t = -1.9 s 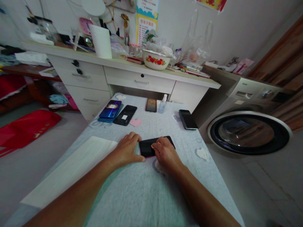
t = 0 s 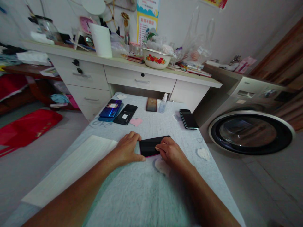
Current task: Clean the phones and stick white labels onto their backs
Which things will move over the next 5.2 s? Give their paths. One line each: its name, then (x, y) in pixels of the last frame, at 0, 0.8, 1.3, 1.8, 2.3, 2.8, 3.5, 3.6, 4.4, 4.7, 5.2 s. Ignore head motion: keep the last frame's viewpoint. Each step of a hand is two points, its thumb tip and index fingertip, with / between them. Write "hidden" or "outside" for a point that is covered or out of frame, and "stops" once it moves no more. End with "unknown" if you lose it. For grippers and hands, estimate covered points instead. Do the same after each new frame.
small folded cleaning wipe: (157, 148) (171, 142) (165, 143) (153, 149) (149, 152) (154, 152) (151, 153) (149, 155) (168, 151) (171, 150) (167, 151)
right hand: (159, 149)/(156, 151) (172, 140)/(170, 144) (166, 144)/(163, 147) (155, 149)/(153, 152) (151, 152)/(151, 157) (156, 152)/(154, 155) (153, 153)/(150, 156) (151, 155)/(149, 158) (171, 150)/(168, 153) (176, 150)/(172, 153) (171, 150)/(168, 154)

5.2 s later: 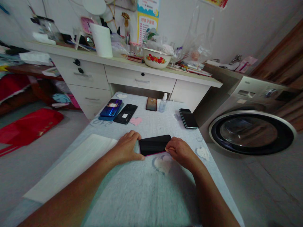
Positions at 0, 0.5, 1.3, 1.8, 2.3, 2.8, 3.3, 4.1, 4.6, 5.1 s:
small folded cleaning wipe: (166, 149) (153, 153) (148, 156) (146, 156) (140, 158) (147, 157) (142, 156) (142, 157) (145, 156) (140, 157)
left hand: (143, 158)/(142, 142) (141, 157)/(141, 142) (138, 155)/(141, 142) (133, 148)/(141, 142) stops
right hand: (170, 149)/(167, 153) (155, 153)/(152, 156) (151, 156)/(147, 159) (148, 156)/(147, 160) (143, 157)/(144, 163) (151, 157)/(148, 162) (145, 157)/(145, 163) (145, 158)/(145, 163) (149, 156)/(147, 162) (143, 157)/(144, 163)

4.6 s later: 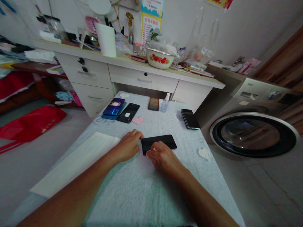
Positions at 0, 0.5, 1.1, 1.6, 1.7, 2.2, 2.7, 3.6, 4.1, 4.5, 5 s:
small folded cleaning wipe: (147, 155) (143, 156) (150, 154) (154, 153) (151, 153) (159, 151) (167, 145) (150, 149) (166, 142) (172, 140) (161, 141)
left hand: (136, 145)/(143, 141) (135, 146)/(143, 141) (136, 145)/(143, 141) (136, 145)/(143, 141) (136, 146)/(143, 141) (137, 146)/(143, 141) (137, 146)/(143, 142) (137, 146)/(143, 141) (138, 146)/(143, 142) (141, 146)/(143, 142) (143, 156)/(144, 141)
right hand: (151, 155)/(150, 161) (145, 156)/(147, 161) (154, 154)/(152, 159) (156, 153)/(154, 156) (154, 154)/(153, 158) (160, 150)/(158, 153) (169, 144)/(166, 147) (152, 149)/(149, 152) (168, 141)/(165, 144) (174, 139)/(172, 142) (162, 141)/(160, 144)

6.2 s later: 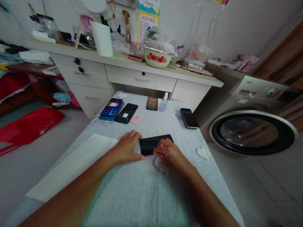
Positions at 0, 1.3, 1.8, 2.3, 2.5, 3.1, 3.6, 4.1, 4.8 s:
small folded cleaning wipe: (155, 153) (174, 147) (170, 138) (170, 136) (171, 139) (173, 144) (170, 135) (163, 135) (169, 134)
right hand: (158, 153)/(154, 156) (177, 146)/(173, 149) (172, 137)/(169, 138) (171, 135)/(168, 136) (173, 139)/(171, 141) (174, 143)/(173, 145) (170, 134)/(168, 136) (163, 135)/(162, 137) (169, 133)/(167, 136)

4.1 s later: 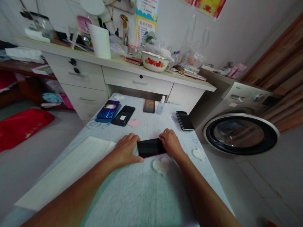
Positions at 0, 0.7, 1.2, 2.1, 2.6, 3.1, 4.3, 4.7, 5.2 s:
small folded cleaning wipe: (160, 137) (166, 137) (156, 138) (151, 139) (150, 143) (153, 139) (137, 146) (137, 145) (138, 148)
left hand: (142, 160)/(140, 144) (142, 160)/(140, 144) (141, 160)/(141, 144) (141, 160)/(138, 144) (141, 160)/(138, 144) (139, 160)/(138, 144) (140, 160)/(138, 138) stops
right hand: (161, 137)/(159, 139) (166, 135)/(165, 138) (157, 138)/(154, 140) (153, 140)/(151, 142) (152, 143)/(149, 144) (154, 138)/(152, 141) (138, 146)/(136, 147) (138, 144)/(136, 146) (140, 148)/(137, 150)

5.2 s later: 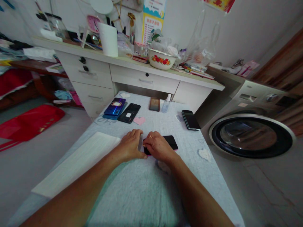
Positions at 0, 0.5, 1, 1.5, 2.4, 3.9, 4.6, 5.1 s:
small folded cleaning wipe: (144, 145) (143, 138) (149, 137) (145, 139) (144, 141) (146, 152) (148, 156) (146, 153)
right hand: (146, 145)/(143, 147) (143, 138)/(142, 140) (150, 137)/(149, 139) (145, 139)/(144, 141) (145, 141)/(143, 143) (148, 151)/(145, 154) (150, 154)/(146, 159) (147, 152)/(145, 156)

